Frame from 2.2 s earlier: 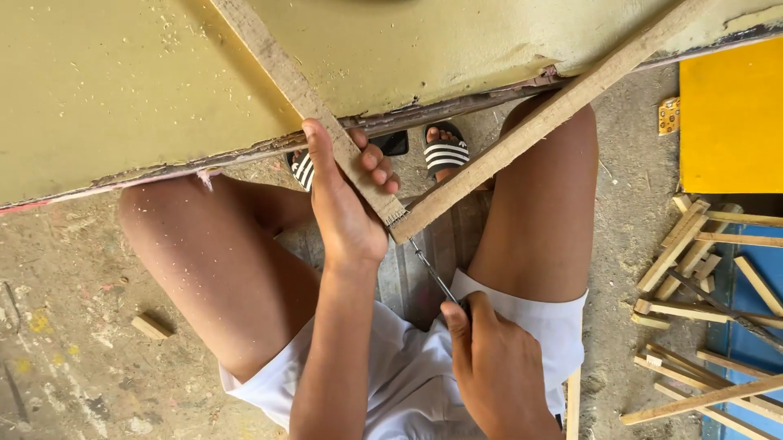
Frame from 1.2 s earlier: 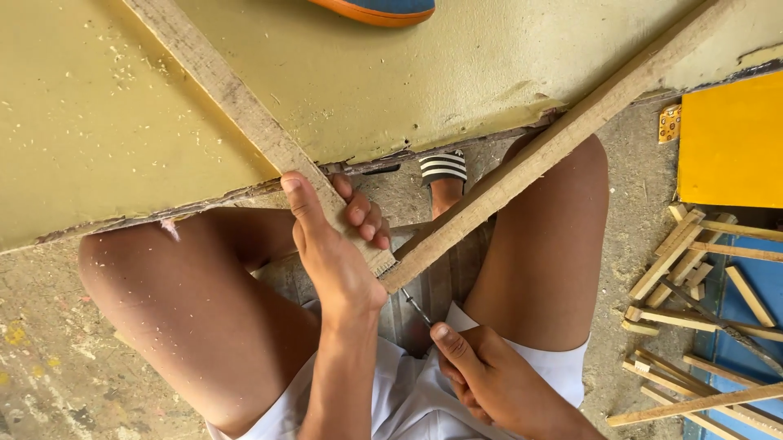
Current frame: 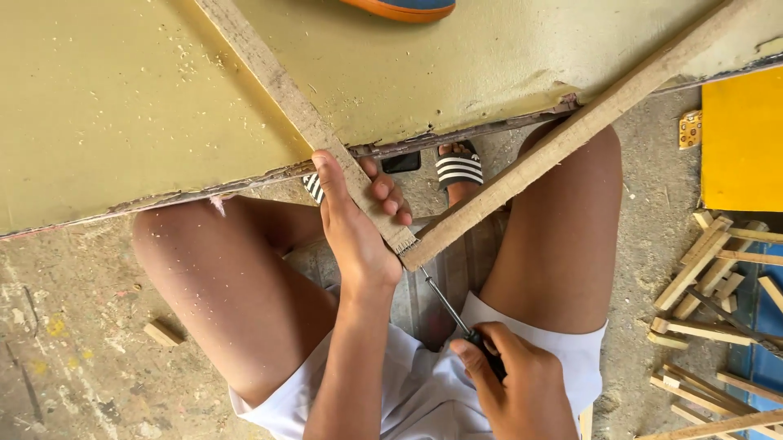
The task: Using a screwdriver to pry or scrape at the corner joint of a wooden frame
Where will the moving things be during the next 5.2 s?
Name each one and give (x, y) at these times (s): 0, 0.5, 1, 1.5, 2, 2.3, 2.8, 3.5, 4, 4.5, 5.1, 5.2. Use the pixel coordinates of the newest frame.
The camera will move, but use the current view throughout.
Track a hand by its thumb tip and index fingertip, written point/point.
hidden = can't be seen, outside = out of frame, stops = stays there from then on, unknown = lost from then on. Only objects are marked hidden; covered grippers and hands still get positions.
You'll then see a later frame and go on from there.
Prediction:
wooden frame: (420, 253) (418, 253) (418, 246) (422, 241) (422, 252) (422, 248) (414, 237) (417, 241) (425, 255) (430, 294) (403, 300) (402, 297)
black-handled screwdriver: (475, 339) (467, 336) (457, 320) (463, 338) (474, 332) (468, 324) (455, 311) (464, 339) (478, 346) (483, 386) (475, 358) (474, 354)
left hand: (311, 157)/(373, 170) (317, 157)/(373, 172) (316, 156)/(372, 171) (319, 153)/(376, 172) (315, 162)/(372, 171) (318, 158)/(373, 172) (322, 155)/(375, 175) (316, 155)/(370, 172) (315, 167)/(369, 177) (301, 193)/(366, 200) (286, 200)/(341, 234) (288, 202)/(346, 229)
right hand: (458, 346)/(472, 352) (454, 332)/(471, 359) (453, 308)/(474, 364) (456, 302)/(478, 365) (462, 340)/(483, 357) (456, 327)/(478, 352) (458, 312)/(483, 362) (450, 300)/(485, 358) (465, 359)/(463, 367) (469, 397)/(465, 396) (462, 367)/(462, 373) (461, 362)/(460, 368)

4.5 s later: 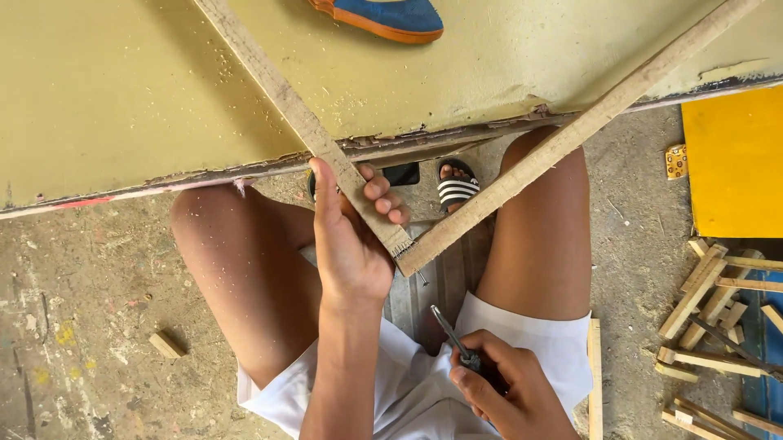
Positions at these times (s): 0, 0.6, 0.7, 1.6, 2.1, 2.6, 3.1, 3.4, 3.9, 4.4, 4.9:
wooden frame: (416, 257) (392, 261) (392, 260) (399, 255) (395, 252) (402, 256) (411, 261) stops
black-handled screwdriver: (469, 358) (462, 338) (461, 335) (452, 330) (442, 323) (433, 319) (465, 327) (447, 351) (439, 346) (437, 344) (443, 354)
left hand: (310, 163)/(363, 175) (297, 172)/(341, 200) (298, 174)/(346, 199) (314, 172)/(360, 193) (304, 174)/(362, 179) (322, 171)/(359, 174) (343, 182)/(362, 181) (344, 185)/(360, 188) (340, 190)/(353, 198) (341, 190)/(348, 201) (345, 191)/(355, 196)
right hand: (455, 367)/(452, 370) (450, 344)/(451, 352) (449, 340)/(449, 349) (439, 337)/(441, 340) (432, 332)/(439, 321) (423, 332)/(433, 320) (456, 331)/(455, 333) (443, 352)/(433, 343) (438, 348)/(422, 344) (431, 349)/(420, 335) (446, 350)/(419, 333)

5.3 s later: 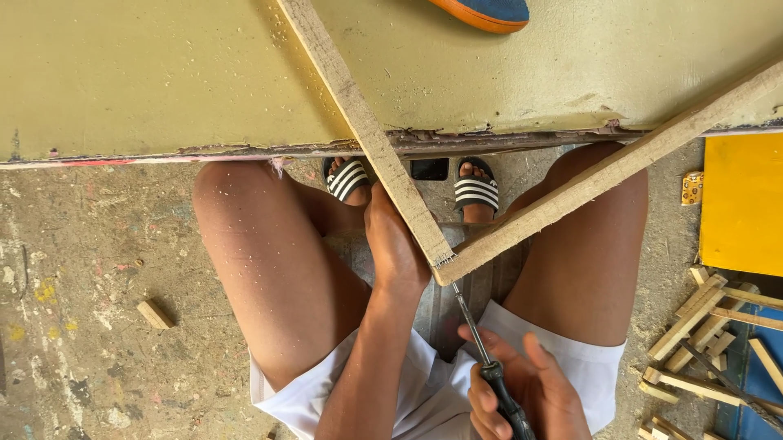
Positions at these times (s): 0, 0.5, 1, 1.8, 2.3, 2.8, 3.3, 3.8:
left hand: (392, 187)/(403, 194) (400, 189)/(411, 193) (455, 331)/(501, 325) (500, 382)/(519, 384) (493, 385)/(488, 363) (483, 384)/(488, 369) (484, 383)/(500, 366) (477, 389)/(493, 370)
right hand: (528, 336)/(462, 333) (622, 413)/(570, 364) outside/(591, 386) (518, 429)/(515, 406) (537, 424)/(524, 423) (545, 435)/outside outside outside

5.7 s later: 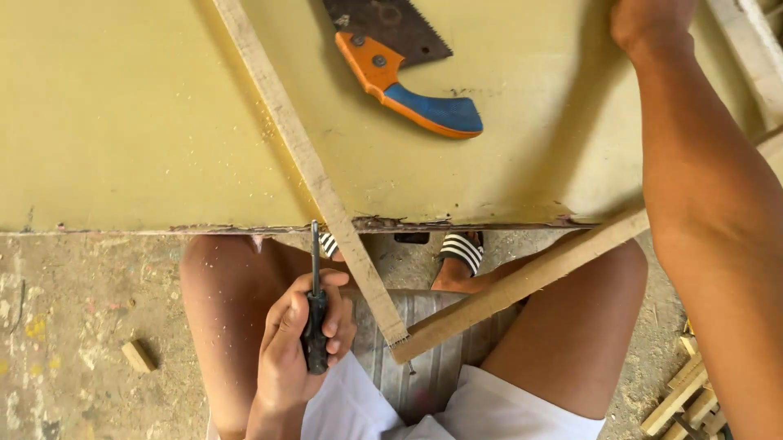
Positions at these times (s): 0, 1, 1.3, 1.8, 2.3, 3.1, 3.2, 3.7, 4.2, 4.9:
black-handled screwdriver: (316, 301) (312, 320) (303, 320) (296, 328) (298, 343) (283, 341) (281, 337) (291, 331) (278, 342) (278, 348)
small metal nail: hidden hidden hidden (376, 409) (348, 404) (341, 383) (337, 380) (343, 372) (340, 380) (334, 394)
left hand: (299, 297)/(345, 279) (293, 310)/(331, 304) (285, 308)/(316, 307) (288, 315)/(300, 314) (287, 319)/(298, 318) (265, 329)/(284, 326) (263, 326)/(281, 325) (270, 317)/(287, 310) (264, 337)/(282, 332) (262, 342)/(284, 339)

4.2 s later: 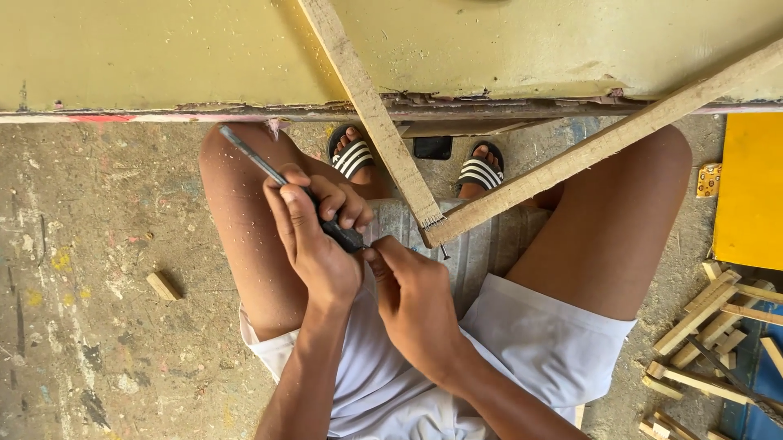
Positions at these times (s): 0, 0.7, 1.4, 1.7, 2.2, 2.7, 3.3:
black-handled screwdriver: (306, 199) (307, 199) (294, 200) (296, 205) (307, 210) (296, 205) (322, 214)
small metal nail: (371, 254) (367, 262) (365, 260) (370, 256) (372, 268) (374, 261) (386, 268)
left hand: (291, 189)/(309, 192) (290, 189)/(313, 192) (277, 188)/(297, 191) (279, 195)/(297, 195) (291, 205)/(315, 205) (279, 200)/(300, 199) (311, 206)/(332, 210)
right hand: (375, 258)/(378, 272) (370, 261)/(360, 291) (368, 279)/(375, 277) (378, 257)/(382, 288) (380, 262)/(389, 290) (380, 274)/(384, 278) (394, 265)/(397, 292)

